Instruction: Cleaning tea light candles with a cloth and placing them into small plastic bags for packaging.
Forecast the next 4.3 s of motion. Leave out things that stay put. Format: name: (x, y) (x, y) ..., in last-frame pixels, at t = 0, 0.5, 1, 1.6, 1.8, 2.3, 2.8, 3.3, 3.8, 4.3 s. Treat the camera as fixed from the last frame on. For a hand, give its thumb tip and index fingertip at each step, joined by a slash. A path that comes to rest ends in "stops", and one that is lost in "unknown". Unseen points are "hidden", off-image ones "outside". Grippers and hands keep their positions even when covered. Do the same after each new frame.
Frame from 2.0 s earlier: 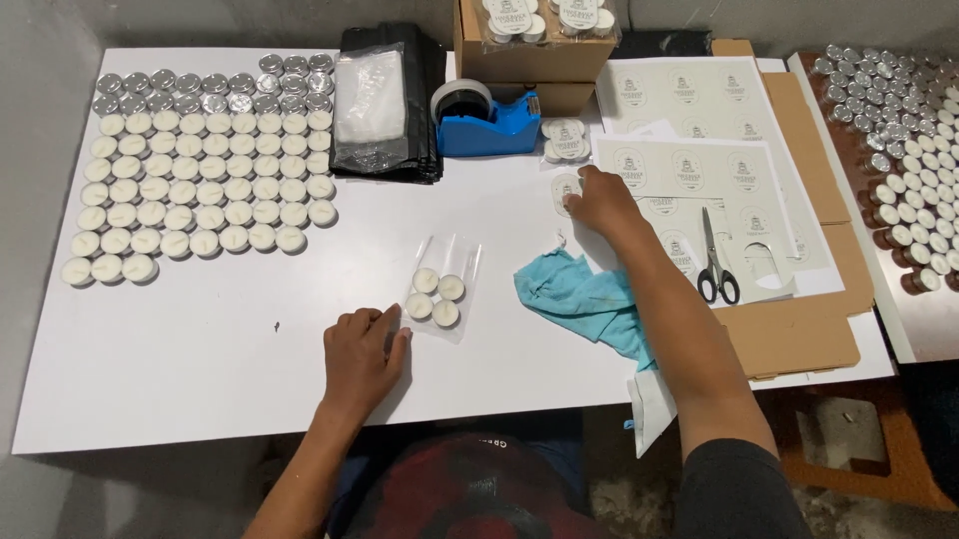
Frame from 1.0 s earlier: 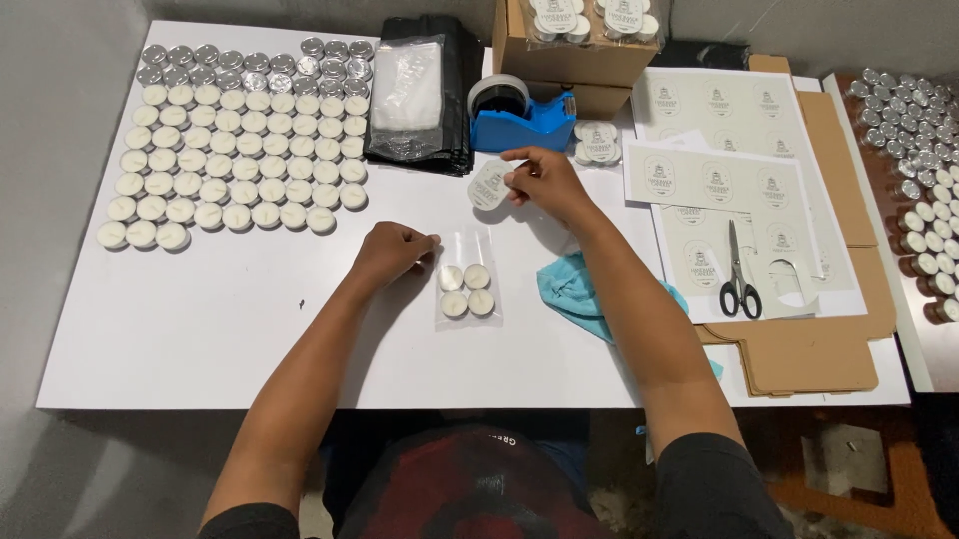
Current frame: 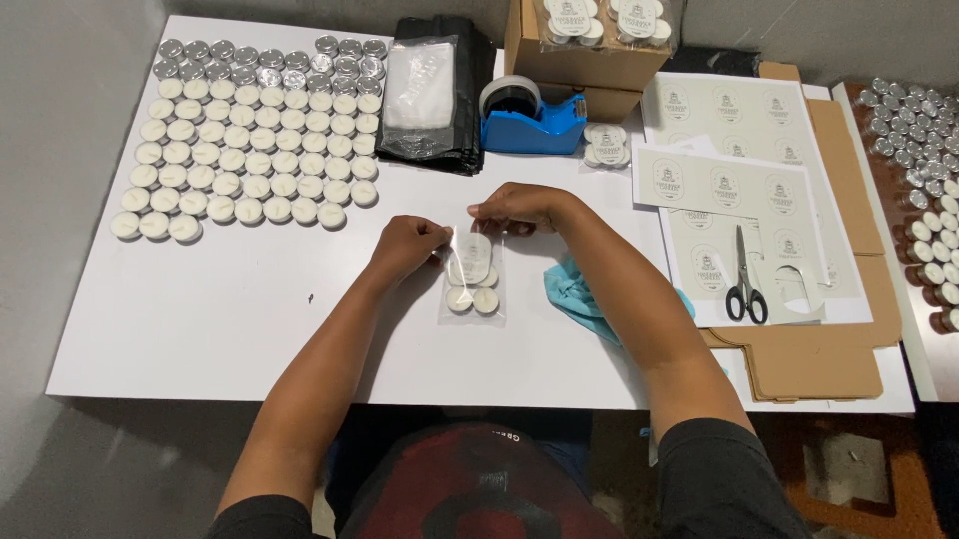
clear plastic bag of four tea lights: (472, 281) (472, 283) (468, 285) (468, 285) (467, 285) (472, 285) (477, 285) (476, 286) (487, 274) (495, 274)
oval printed paper label: (472, 259) (469, 271) (466, 279) (464, 287) (463, 286) (467, 285) (473, 285) (476, 285) (487, 276) (497, 276)
left hand: (448, 240)/(449, 240) (447, 240)/(449, 242) (447, 239)/(449, 241) (445, 238)/(446, 242) (443, 237)/(438, 228) (437, 295)/(441, 287) (457, 317)/(450, 287) (455, 255)/(452, 264) (460, 244)/(462, 253) (476, 257)/(480, 245)
right hand: (468, 214)/(475, 229) (477, 248)/(472, 243) (479, 260)/(473, 250) (475, 264)/(465, 257) (474, 264)/(462, 257) (507, 256)/(500, 235) (506, 293)/(500, 272) (511, 268)/(509, 274) (513, 247)/(511, 251) (513, 242)/(512, 243)

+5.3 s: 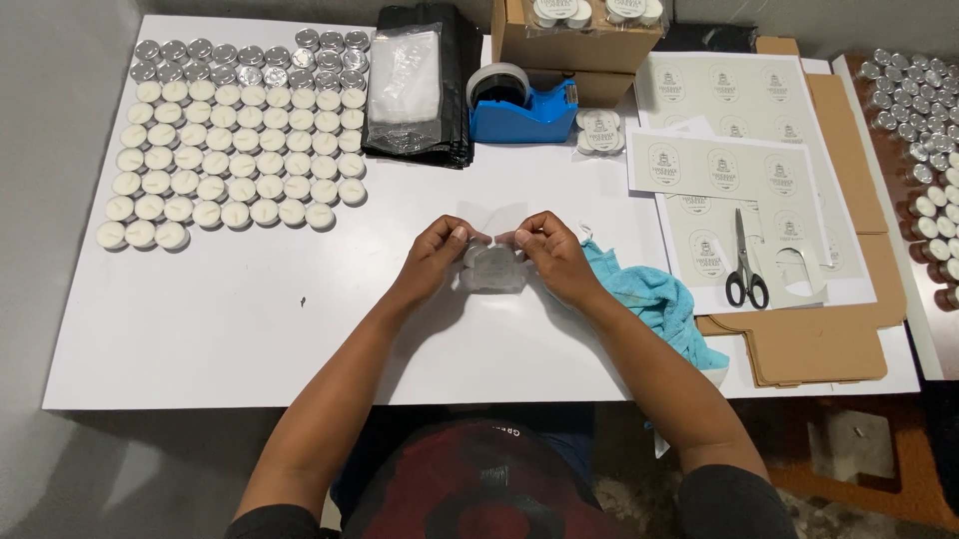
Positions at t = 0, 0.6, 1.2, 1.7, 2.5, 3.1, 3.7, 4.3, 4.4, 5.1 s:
clear plastic bag of four tea lights: (491, 264) (495, 258) (497, 239) (493, 228) (483, 265) stops
left hand: (468, 228)/(485, 235) (470, 229)/(485, 224) (469, 215)/(476, 213) (466, 211)/(464, 203) (456, 291)/(456, 287) (447, 304)/(451, 296) (453, 294)/(451, 293) (454, 280)/(451, 282) (462, 275)/(454, 281) (465, 262)/(455, 263)
right hand: (517, 233)/(517, 232) (524, 230)/(523, 230) (523, 220)/(525, 219) (526, 210)/(527, 205) (519, 284)/(513, 279) (507, 307)/(504, 305) (511, 293)/(512, 293) (514, 278)/(513, 278) (513, 280)/(511, 275) (512, 270)/(514, 275)

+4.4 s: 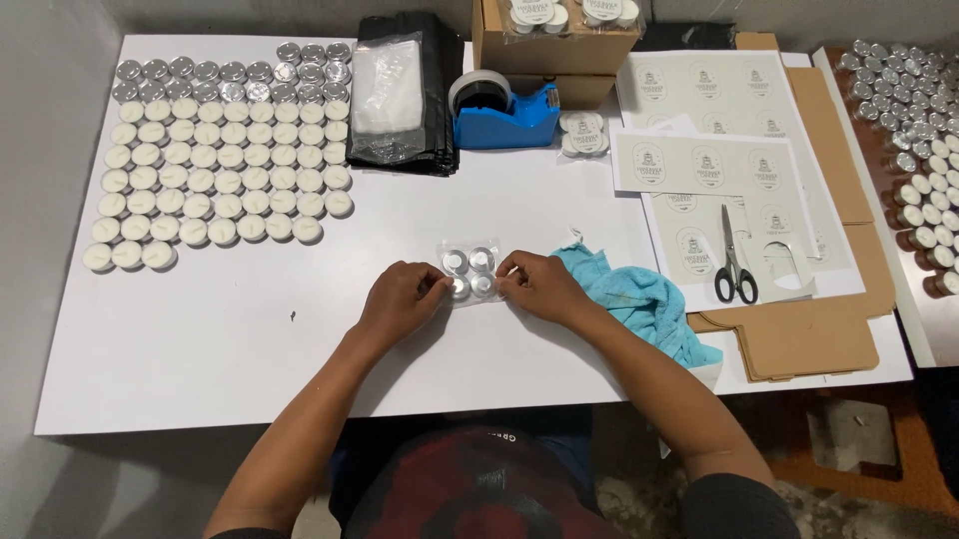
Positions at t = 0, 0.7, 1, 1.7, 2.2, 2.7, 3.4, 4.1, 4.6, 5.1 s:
left hand: (451, 284)/(444, 289) (454, 270)/(445, 271) (453, 269)/(454, 262) (454, 281)/(455, 275) stops
right hand: (503, 286)/(501, 281) (502, 276)/(504, 281) (500, 275)/(502, 281) (501, 277)/(500, 269) (562, 91)/(555, 81) (546, 83)/(542, 87) (541, 92)/(540, 104) (568, 95)/(556, 93) (582, 99)/(565, 88) (573, 109)/(566, 98)

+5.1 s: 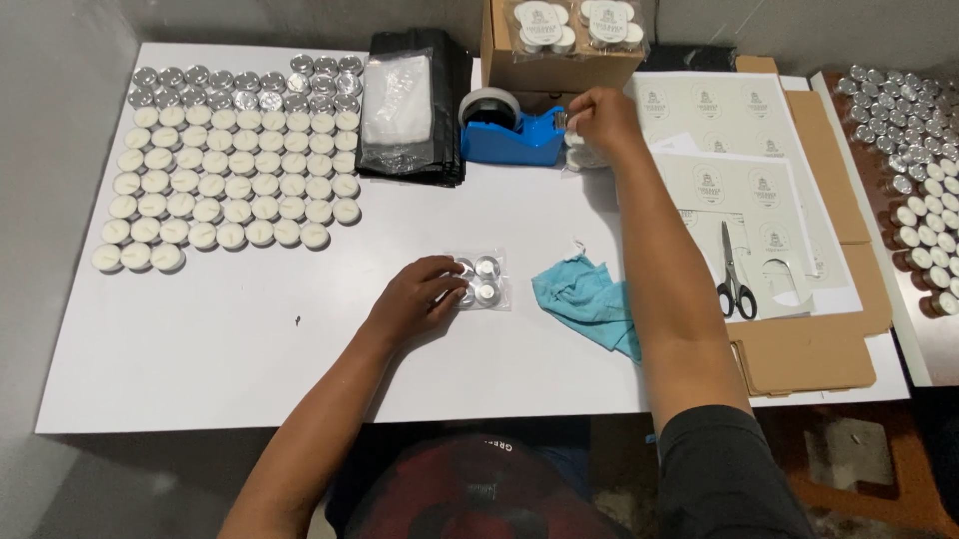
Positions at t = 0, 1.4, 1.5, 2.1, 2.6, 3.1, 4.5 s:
right hand: (579, 122)/(573, 110) (486, 268)/(458, 255) (485, 267)/(456, 252) (482, 270)/(455, 253) (477, 269)/(477, 238) (486, 262)/(479, 239) (498, 285)/(490, 269)

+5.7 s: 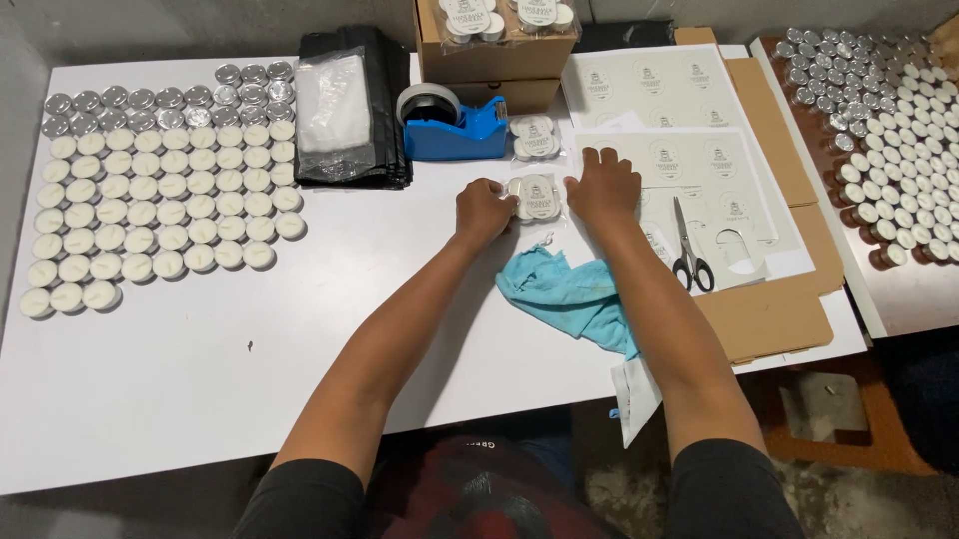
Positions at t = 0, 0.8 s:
clear plastic bag of four tea lights: (535, 198) (551, 182)
oval printed paper label: (536, 196) (552, 181)
left hand: (513, 199)/(499, 191) (525, 184)/(510, 166)
right hand: (570, 178)/(591, 155) (641, 193)/(643, 185)

